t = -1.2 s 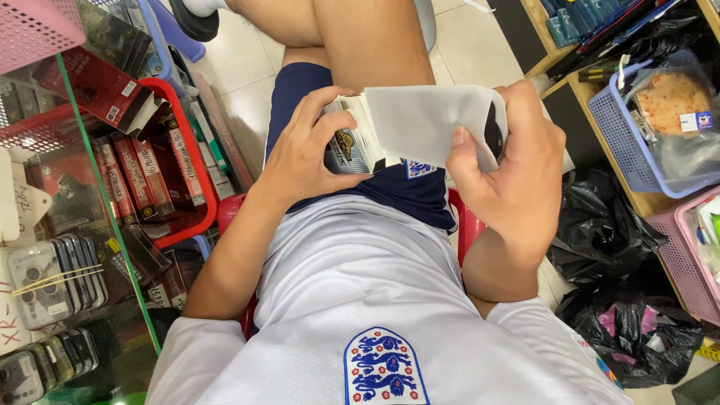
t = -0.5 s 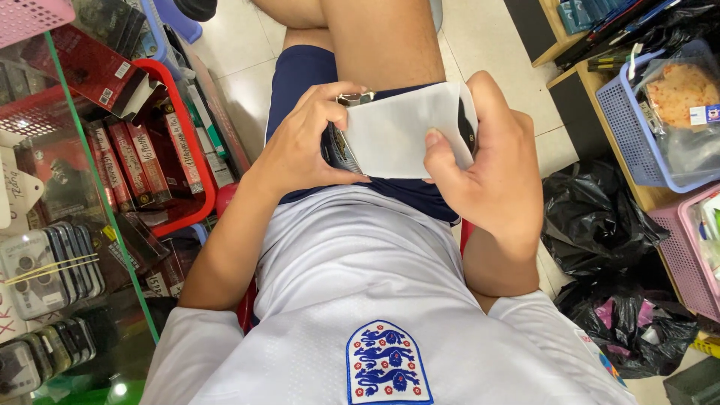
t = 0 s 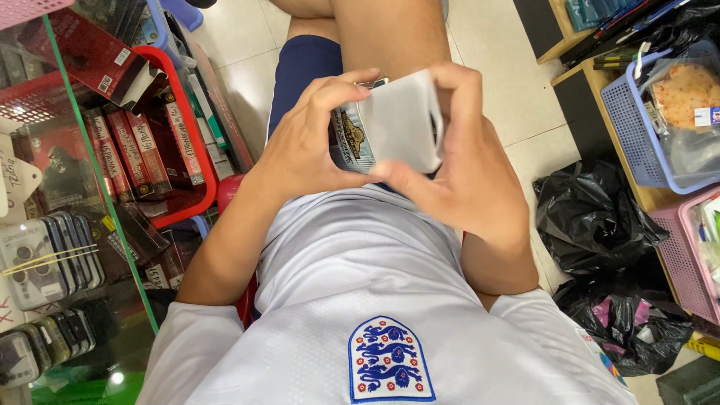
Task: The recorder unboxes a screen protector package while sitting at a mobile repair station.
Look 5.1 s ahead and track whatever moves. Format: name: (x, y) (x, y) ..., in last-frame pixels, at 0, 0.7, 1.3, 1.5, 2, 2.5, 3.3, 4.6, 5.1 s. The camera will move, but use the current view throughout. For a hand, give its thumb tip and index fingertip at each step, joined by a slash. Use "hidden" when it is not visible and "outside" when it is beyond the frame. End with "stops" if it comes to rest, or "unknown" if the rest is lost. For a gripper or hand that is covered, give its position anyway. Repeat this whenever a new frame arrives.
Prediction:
silver and black screen protector box: (350, 137) (349, 133) (354, 130) (361, 130) (376, 138) (375, 138) (374, 156) (568, 23) outside
screen protector in white sleeve: (402, 124) (373, 122) hidden hidden hidden hidden hidden hidden hidden
left hand: (377, 176)/(360, 95) (377, 172)/(348, 59) (379, 168)/(361, 70) (382, 176)/(367, 82) (389, 180)/(390, 127) (393, 184)/(390, 132) (363, 189)/(382, 146) (494, 80)/(534, 26) (568, 84)/(590, 63)
right hand: (398, 133)/(444, 85) (365, 169)/(360, 107) (366, 169)/(370, 132) (383, 162)/(377, 125) (415, 152)/(411, 112) (415, 156)/(409, 112) (394, 169)/(410, 105) (579, 93)/(593, 76) (695, 30)/outside

